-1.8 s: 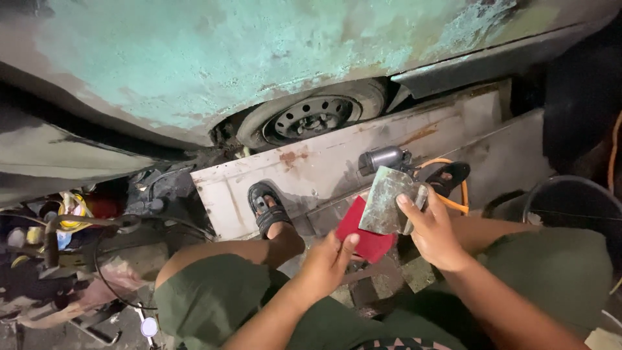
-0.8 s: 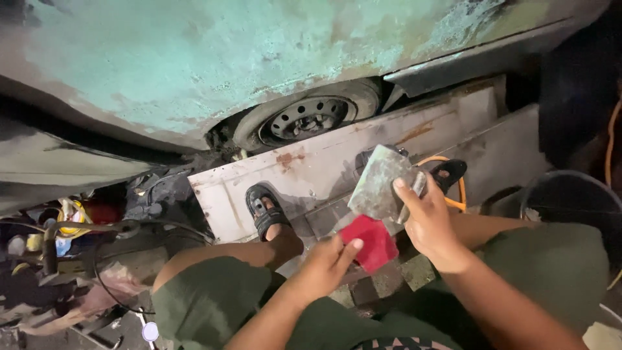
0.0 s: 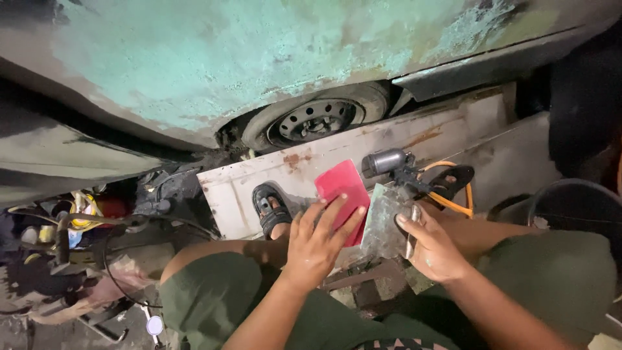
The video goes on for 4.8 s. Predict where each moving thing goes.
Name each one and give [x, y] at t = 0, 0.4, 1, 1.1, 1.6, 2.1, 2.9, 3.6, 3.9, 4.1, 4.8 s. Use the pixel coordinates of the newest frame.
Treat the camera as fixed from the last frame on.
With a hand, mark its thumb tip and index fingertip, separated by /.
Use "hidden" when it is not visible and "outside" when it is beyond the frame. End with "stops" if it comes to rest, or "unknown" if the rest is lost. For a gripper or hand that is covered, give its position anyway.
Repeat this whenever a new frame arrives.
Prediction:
red plastic spreader: [344, 200] [350, 208] [342, 213] [348, 215] [345, 238] [353, 222] [341, 208] [335, 207] [334, 205] [339, 206] [346, 206]
metal putty scraper: [391, 221] [399, 219] [407, 211] [404, 211] [384, 227] [400, 217] [391, 220] [373, 264] [394, 234] [382, 240] [379, 267]
left hand: [340, 225]/[363, 209] [313, 204]/[312, 184] [324, 210]/[334, 197] [336, 217]/[347, 207] [360, 249]/[344, 258] [349, 251]/[357, 217] [323, 226]/[345, 204] [316, 228]/[340, 201] [314, 226]/[339, 199] [319, 226]/[344, 204] [322, 227]/[343, 201]
right hand: [392, 215]/[399, 214] [401, 214]/[409, 206] [411, 208]/[419, 194] [406, 210]/[416, 196] [390, 223]/[391, 211] [405, 208]/[407, 202] [392, 232]/[392, 222] [380, 269]/[386, 269] [394, 241]/[392, 232] [380, 244]/[376, 232] [377, 270]/[379, 267]

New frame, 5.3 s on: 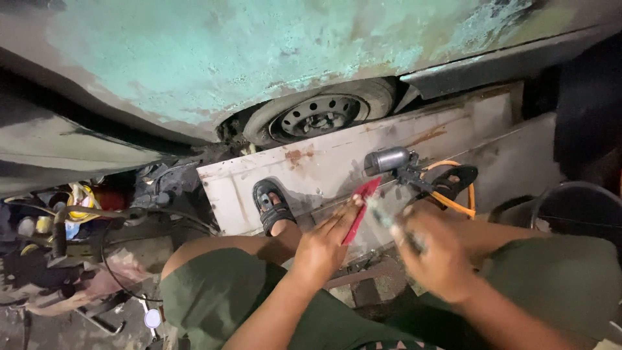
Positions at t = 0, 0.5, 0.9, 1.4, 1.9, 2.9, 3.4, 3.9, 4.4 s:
red plastic spreader: [361, 207] [363, 220] [373, 220] [373, 210] [374, 215] [361, 224] [366, 211] [366, 213] [355, 220]
metal putty scraper: [393, 223] [417, 209] [376, 249] [380, 252] [386, 232] [402, 207] [400, 211] [402, 211] [428, 206]
left hand: [338, 234]/[356, 205] [355, 236]/[357, 248] [358, 251]/[358, 228] [358, 251]/[362, 206] [355, 248]/[347, 256] [351, 236]/[348, 219] [364, 221]/[360, 204] [368, 236]/[357, 213] [347, 224]/[349, 214]
right hand: [396, 234]/[397, 229] [415, 219]/[421, 223] [387, 257]/[382, 251] [383, 257]/[381, 251] [394, 239]/[393, 232] [404, 209]/[407, 209] [382, 214]/[390, 224] [412, 215]/[421, 192] [437, 209]/[441, 186]

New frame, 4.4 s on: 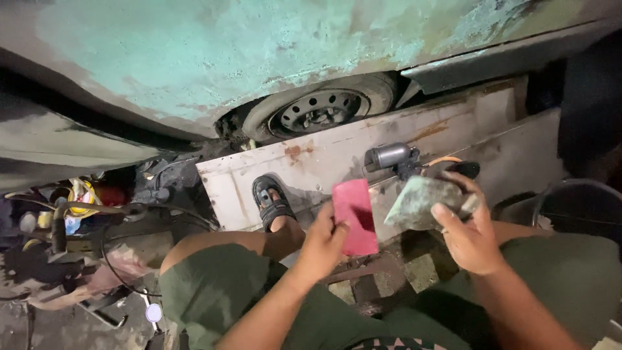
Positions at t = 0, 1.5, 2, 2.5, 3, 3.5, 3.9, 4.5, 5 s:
red plastic spreader: [355, 218] [326, 203] [371, 208] [360, 228] [379, 242] [389, 283] [421, 215] [413, 203] [430, 222]
metal putty scraper: [429, 203] [418, 219] [401, 213] [404, 205] [352, 197] [396, 237] [358, 211] [358, 206] [352, 197]
left hand: [347, 221]/[349, 211] [320, 209]/[315, 199] [356, 238]/[363, 216] [350, 227]/[354, 223] [349, 218]/[342, 241] [387, 247]/[358, 262] [350, 223]/[361, 227] [347, 207]/[320, 197] [343, 204]/[312, 192]
right hand: [438, 206]/[442, 183] [419, 228]/[422, 218] [427, 238]/[410, 211] [415, 236]/[419, 215] [433, 210]/[413, 194] [403, 211]/[381, 222] [425, 215]/[421, 199] [422, 206]/[426, 183] [436, 238]/[437, 247]

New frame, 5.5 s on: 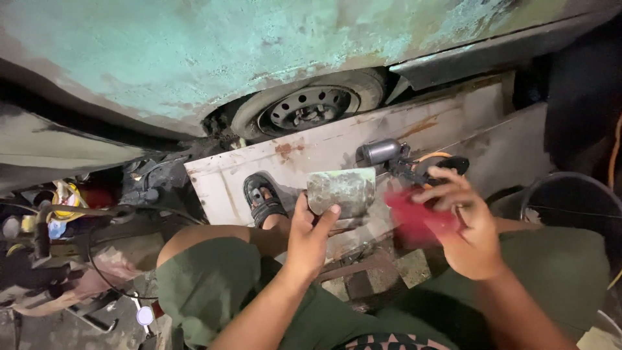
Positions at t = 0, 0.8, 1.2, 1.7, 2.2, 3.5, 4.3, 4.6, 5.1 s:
red plastic spreader: [422, 217] [414, 201] [416, 206] [405, 212] [395, 217] [424, 209] [396, 220] [394, 224] [395, 226]
metal putty scraper: [340, 197] [360, 210] [363, 217] [364, 223] [364, 221] [362, 216] [367, 219] [368, 222] [371, 224]
left hand: [330, 207]/[297, 198] [358, 223]/[326, 218] [361, 234]/[333, 215] [367, 237]/[347, 214] [370, 241]/[354, 217] [354, 226]/[336, 211] [374, 237]/[361, 218] [378, 240]/[363, 220] [380, 241]/[365, 223]
right hand: [434, 223]/[428, 211] [408, 197]/[416, 184] [410, 198]/[418, 183] [400, 203]/[404, 191] [391, 208]/[394, 196] [420, 198]/[421, 182] [391, 211]/[397, 197] [390, 215]/[394, 203] [391, 218]/[395, 205]

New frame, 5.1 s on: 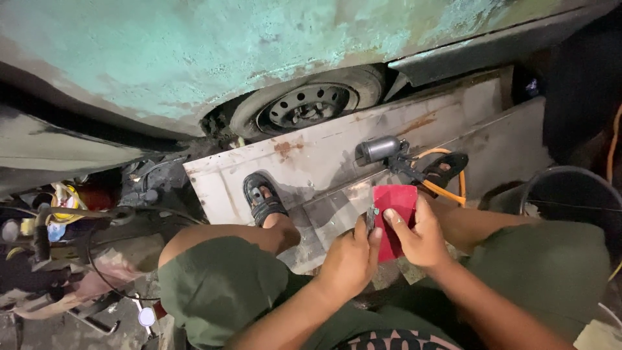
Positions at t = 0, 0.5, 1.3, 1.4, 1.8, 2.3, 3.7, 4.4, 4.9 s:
red plastic spreader: [395, 222] [425, 216] [408, 221] [414, 213] [414, 202] [419, 192] [393, 191] [384, 212] [406, 194]
metal putty scraper: [371, 220] [369, 225] [346, 214] [331, 208] [353, 200] [340, 201] [363, 215] [344, 207] [328, 192]
left hand: [380, 236]/[365, 219] [356, 221]/[347, 212] [320, 208]/[308, 205] [309, 205]/[299, 204] [341, 217]/[331, 218] [336, 215]/[333, 228] [361, 223]/[352, 211] [332, 206]/[324, 202] [320, 200]/[309, 198]
right hand: [391, 213]/[395, 201] [421, 216]/[412, 201] [407, 227]/[398, 222] [421, 218]/[407, 211] [404, 198]/[409, 186] [416, 195]/[420, 186] [385, 192]/[389, 181] [395, 218]/[373, 215] [403, 188]/[405, 185]

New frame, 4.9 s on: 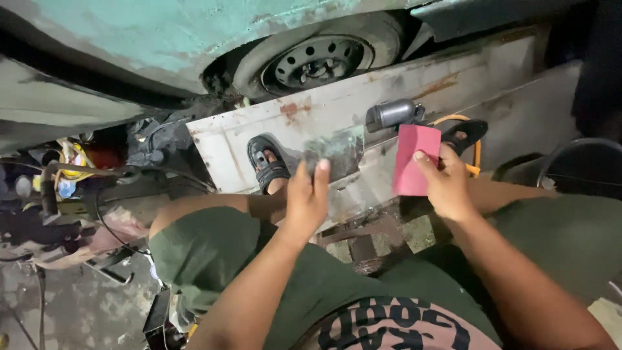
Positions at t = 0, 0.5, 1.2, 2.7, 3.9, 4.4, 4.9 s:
red plastic spreader: [417, 160] [403, 167] [439, 156] [414, 169] [405, 194] [399, 209] [394, 172]
metal putty scraper: [334, 156] [371, 179] [369, 179] [360, 195] [360, 190] [333, 156] [351, 173]
left hand: [326, 163]/[314, 161] [377, 196]/[369, 173] [346, 194]/[374, 170] [348, 176]/[338, 173] [346, 178]/[344, 178] [306, 155]/[305, 154] [320, 162]/[315, 164]
right hand: [415, 153]/[417, 150] [405, 159]/[412, 155] [437, 149]/[438, 137] [414, 170]/[423, 171] [392, 200]/[402, 182] [396, 213]/[413, 211] [405, 177]/[390, 165]

